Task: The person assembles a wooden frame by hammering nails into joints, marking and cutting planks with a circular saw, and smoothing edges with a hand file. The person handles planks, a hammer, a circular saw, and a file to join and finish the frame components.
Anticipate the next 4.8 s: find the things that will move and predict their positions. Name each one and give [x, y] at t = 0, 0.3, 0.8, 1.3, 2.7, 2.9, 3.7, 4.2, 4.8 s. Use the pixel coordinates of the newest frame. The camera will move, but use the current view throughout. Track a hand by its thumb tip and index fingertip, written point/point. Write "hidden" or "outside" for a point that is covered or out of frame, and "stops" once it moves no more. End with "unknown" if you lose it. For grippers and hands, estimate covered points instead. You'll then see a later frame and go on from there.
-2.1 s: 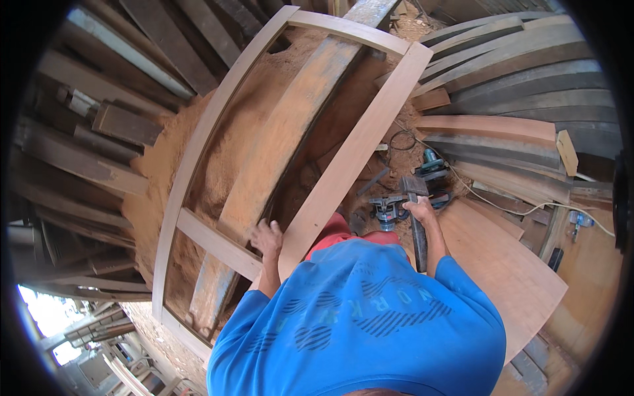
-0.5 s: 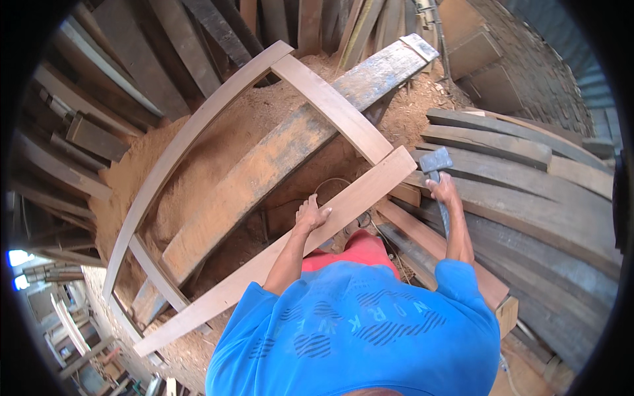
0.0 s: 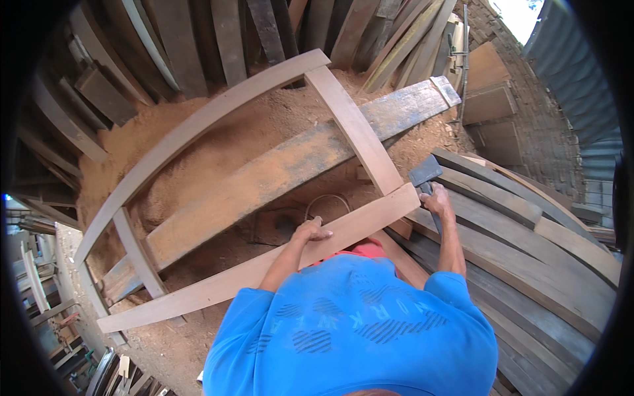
dark square-headed hammer: [429, 188] [427, 172] [428, 178] [428, 178] [420, 166] [431, 180] [414, 135] [404, 128] [404, 128]
long pale wooden plank: [272, 267] [271, 271] [292, 264] [291, 269] [284, 277] [284, 278] [290, 272] stops
left hand: [331, 235]/[319, 222] [352, 225]/[337, 211] [388, 196]/[376, 198] [388, 198]/[374, 202] [386, 202]/[376, 207] [386, 200]/[377, 207] [387, 196]/[379, 204] [387, 204]/[380, 211] [384, 234]/[373, 232]
right hand: [421, 196]/[428, 189] [425, 180]/[429, 173] [420, 176]/[418, 175] [423, 179]/[420, 178] [425, 176]/[423, 170] [428, 186]/[425, 183] [413, 143]/[418, 141] [389, 158]/[396, 159] [379, 166]/[383, 176]

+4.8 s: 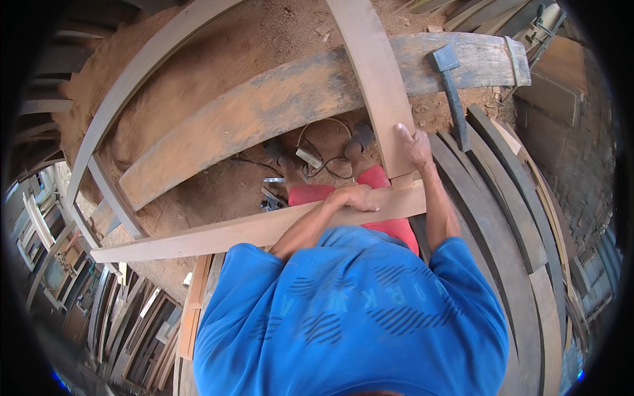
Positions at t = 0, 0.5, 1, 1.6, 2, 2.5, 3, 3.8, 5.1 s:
long pale wooden plank: [263, 230] [211, 240] [220, 237] [213, 230] [195, 231] [193, 223] [181, 215] [156, 200] [138, 131]
short tenoned wooden rail: [377, 77] [373, 63] [362, 50] [359, 50] [334, 60] [252, 98] stops
left hand: [377, 212]/[367, 197] [379, 218]/[369, 201] [378, 212]/[371, 196] [377, 198]/[366, 187] [391, 189]/[384, 183] [392, 184]/[385, 162] [197, 206]/[181, 216] [160, 202]/[161, 194] [228, 189]/[230, 192]
right hand: [398, 126]/[401, 135] [405, 124]/[406, 131] [410, 103]/[419, 121] [410, 100]/[424, 106] [417, 107]/[426, 96] [353, 136]/[359, 140] [349, 170]/[366, 166] [335, 174]/[361, 175] [240, 91]/[261, 77]

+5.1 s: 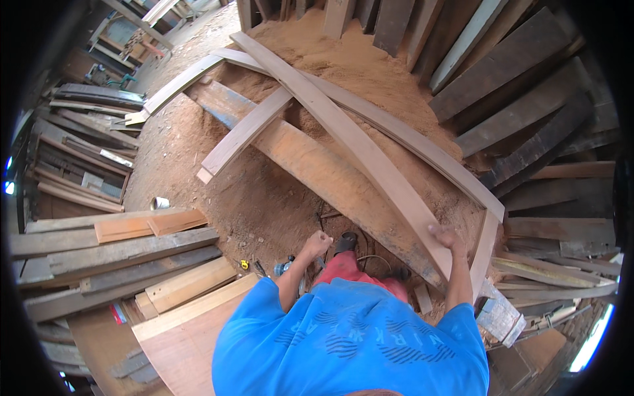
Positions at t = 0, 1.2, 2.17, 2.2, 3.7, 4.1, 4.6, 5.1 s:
long pale wooden plank: [357, 142] [354, 91] [371, 116] stops
short tenoned wooden rail: [483, 252] [483, 252] [483, 252] [483, 252] [490, 261] [495, 277] [491, 274] [486, 301]
short tenoned wooden rail: [245, 132] [253, 126] [250, 137] [249, 137] [268, 126] stops
left hand: [331, 238]/[326, 241] [212, 183]/[216, 182] [206, 200]/[206, 199] [202, 199]/[203, 199] [296, 204]/[294, 215] [393, 211]/[388, 215] [392, 215]/[393, 202] [424, 210]/[425, 195]
right hand: [429, 227]/[434, 230] [454, 184]/[460, 174] [423, 229]/[423, 229] [424, 234]/[423, 234] [455, 303]/[455, 316] [445, 297]/[436, 312] [436, 298]/[427, 310] [429, 333]/[418, 342]

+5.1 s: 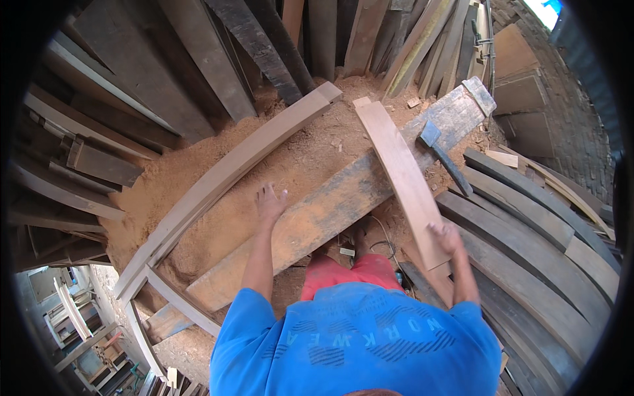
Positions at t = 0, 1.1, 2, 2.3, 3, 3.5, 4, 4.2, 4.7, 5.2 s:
short tenoned wooden rail: [404, 180] [354, 140] [322, 153] stops
short tenoned wooden rail: [180, 302] [180, 302] [186, 295] [181, 288] [188, 281] [189, 280] [187, 274] [182, 276] [159, 284] [152, 289]
left hand: [288, 195]/[275, 186] [233, 307]/[217, 317] [234, 322]/[210, 325] [223, 309]/[203, 313] [247, 305]/[231, 307] [330, 315]/[335, 312] [309, 336]/[314, 333] [286, 351]/[289, 347] [238, 356]/[242, 353] [186, 382]/[186, 386]
right hand: [429, 224]/[436, 234] [401, 171]/[412, 163] [319, 215]/[330, 206] [319, 214]/[328, 204] [310, 220]/[320, 207] [266, 239]/[267, 228] [234, 277]/[241, 276] [228, 271]/[233, 273] [199, 293]/[201, 282] [187, 330]/[190, 325]

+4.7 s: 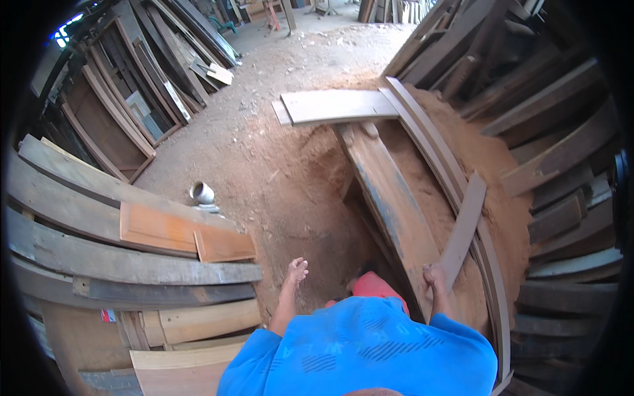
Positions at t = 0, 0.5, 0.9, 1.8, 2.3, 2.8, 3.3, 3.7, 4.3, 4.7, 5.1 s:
wide tenoned wooden board: [337, 106] [337, 106] [339, 109] [363, 152] [336, 133] [366, 172] [354, 164] [354, 161] [365, 200] [357, 195] [363, 200]
left hand: [306, 261]/[301, 258] [271, 153]/[257, 144] [294, 102]/[284, 90] [339, 159]/[331, 161] [302, 131]/[303, 134] [331, 187]/[326, 185] [308, 162]/[303, 163] [309, 160]/[302, 161] [324, 171]/[314, 169] [318, 164]/[305, 163] [321, 175]/[306, 176]
right hand: [423, 265]/[429, 268] [368, 212]/[371, 216] [384, 225]/[385, 231] [371, 179]/[363, 183] [321, 162]/[316, 167] [362, 207]/[355, 211] [341, 185]/[335, 190] [350, 170]/[348, 179] [372, 236]/[378, 246] [422, 281]/[447, 287] [461, 287]/[478, 288]

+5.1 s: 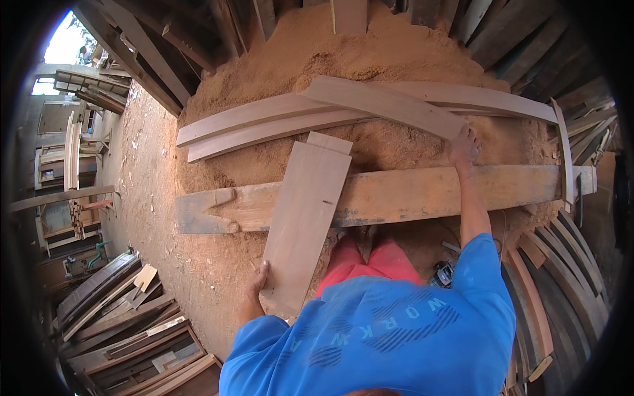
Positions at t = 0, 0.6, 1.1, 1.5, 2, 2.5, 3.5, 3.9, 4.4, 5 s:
short tenoned wooden rail: [566, 150] [566, 150] [566, 150] [566, 150] [566, 150] [566, 150] [513, 141] stops
wide tenoned wooden board: [303, 220] [306, 209] [363, 206] [451, 187] [472, 175] [472, 178] [467, 183] [472, 184] [526, 183] [531, 177]
left hand: [265, 262]/[264, 269] [262, 254]/[260, 260] [300, 207]/[284, 207] [412, 173]/[395, 155] [442, 205]/[440, 166] [466, 188]/[454, 151] [463, 178]/[445, 152] [466, 176]/[452, 155] [523, 173]/[519, 154] [525, 205]/[536, 178]
right hand: [445, 149]/[456, 128] [314, 224]/[320, 233] [371, 223]/[365, 231] [452, 206]/[444, 212] [493, 248]/[487, 250] [549, 224]/[546, 226] [520, 153]/[516, 154] [532, 211]/[526, 215] [541, 205]/[536, 207] [568, 212]/[572, 211]

